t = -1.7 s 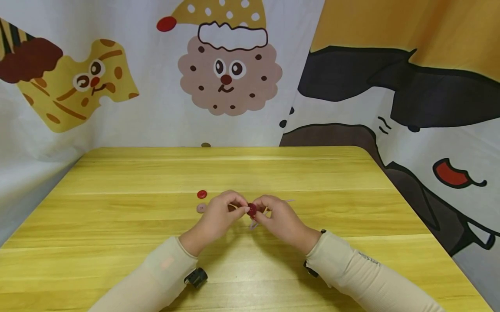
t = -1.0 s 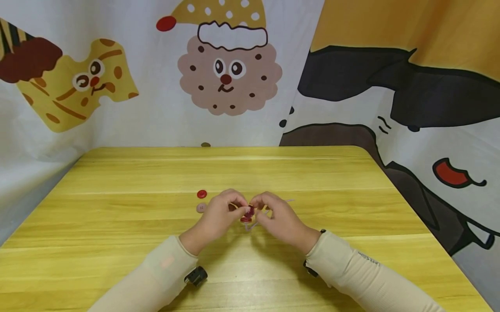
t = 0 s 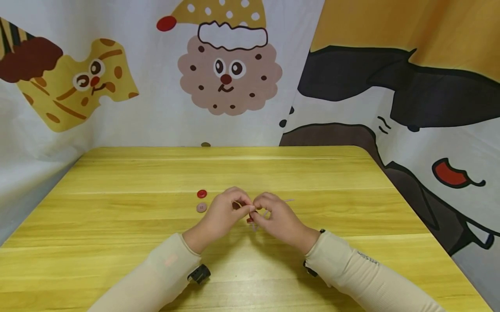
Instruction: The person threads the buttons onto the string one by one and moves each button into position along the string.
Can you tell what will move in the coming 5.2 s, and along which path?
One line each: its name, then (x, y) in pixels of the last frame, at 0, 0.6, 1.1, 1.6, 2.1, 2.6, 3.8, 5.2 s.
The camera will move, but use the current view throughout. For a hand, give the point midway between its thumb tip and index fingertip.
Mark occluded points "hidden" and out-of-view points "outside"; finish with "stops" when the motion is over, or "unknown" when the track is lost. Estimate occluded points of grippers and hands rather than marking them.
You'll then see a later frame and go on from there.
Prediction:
left hand: (255, 210) (254, 209) (251, 208) (242, 206) (229, 197) (216, 191) (200, 186) (204, 194)

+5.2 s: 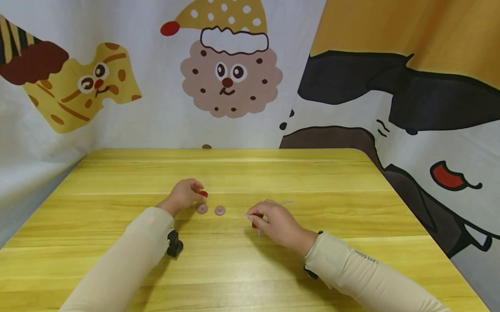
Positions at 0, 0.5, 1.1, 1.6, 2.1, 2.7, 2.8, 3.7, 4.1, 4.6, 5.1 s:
bright red button: (203, 194) (202, 194) (202, 194) (202, 194) (203, 194) (203, 191) (203, 190) (205, 185) (208, 185) (215, 186) (222, 189)
left hand: (205, 195) (205, 196) (205, 197) (205, 198) (206, 198) (205, 195) (205, 193) (209, 188) (212, 189) (218, 188) (226, 192)

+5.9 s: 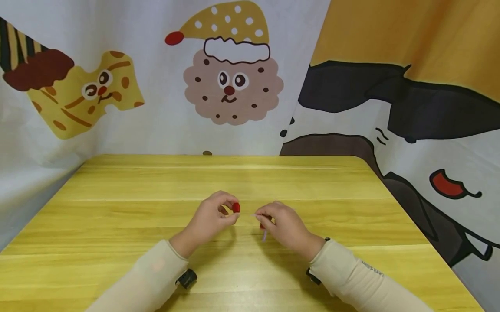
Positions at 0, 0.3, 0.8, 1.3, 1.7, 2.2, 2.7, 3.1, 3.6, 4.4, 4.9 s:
bright red button: (236, 207) (238, 209) (239, 210) (242, 209) (245, 210) (246, 210) (248, 210) stops
left hand: (240, 212) (242, 212) (244, 213) (247, 212) (249, 213) (251, 213) (252, 214) (252, 214) (253, 215) stops

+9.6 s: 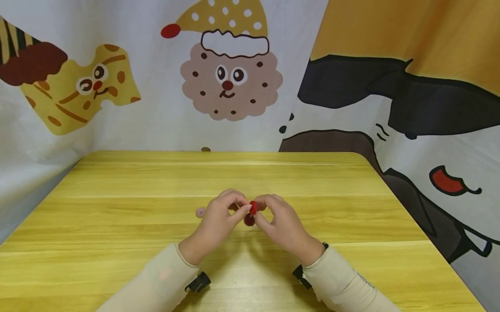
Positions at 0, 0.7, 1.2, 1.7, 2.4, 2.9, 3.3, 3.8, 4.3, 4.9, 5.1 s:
thin pale string with a red button on it: (252, 226) (252, 227) (251, 227) (252, 227) (257, 228) stops
bright red button: (253, 207) (253, 209) (251, 216) (251, 218) (253, 219) (259, 220) stops
left hand: (251, 210) (251, 211) (254, 211) (253, 209) (251, 210) (248, 205) (235, 196) (223, 191) (212, 189) (203, 190) (202, 193)

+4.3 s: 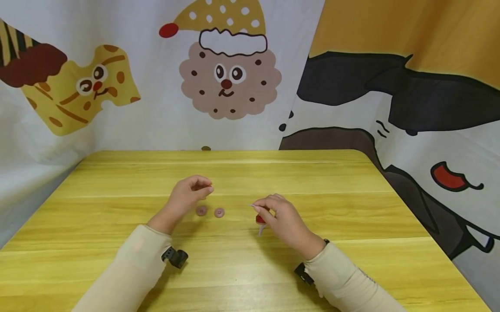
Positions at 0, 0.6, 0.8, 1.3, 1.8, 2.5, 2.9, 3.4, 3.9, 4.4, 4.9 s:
dusty pink button: (202, 211) (202, 211) (202, 211) (202, 211) (202, 211) (201, 211) (202, 211) (202, 211) (203, 210) (206, 204) (212, 199)
left hand: (212, 188) (203, 189) (202, 192) (204, 203) (206, 208) (207, 212) (206, 214) (205, 215) (205, 212) (208, 204) (215, 198)

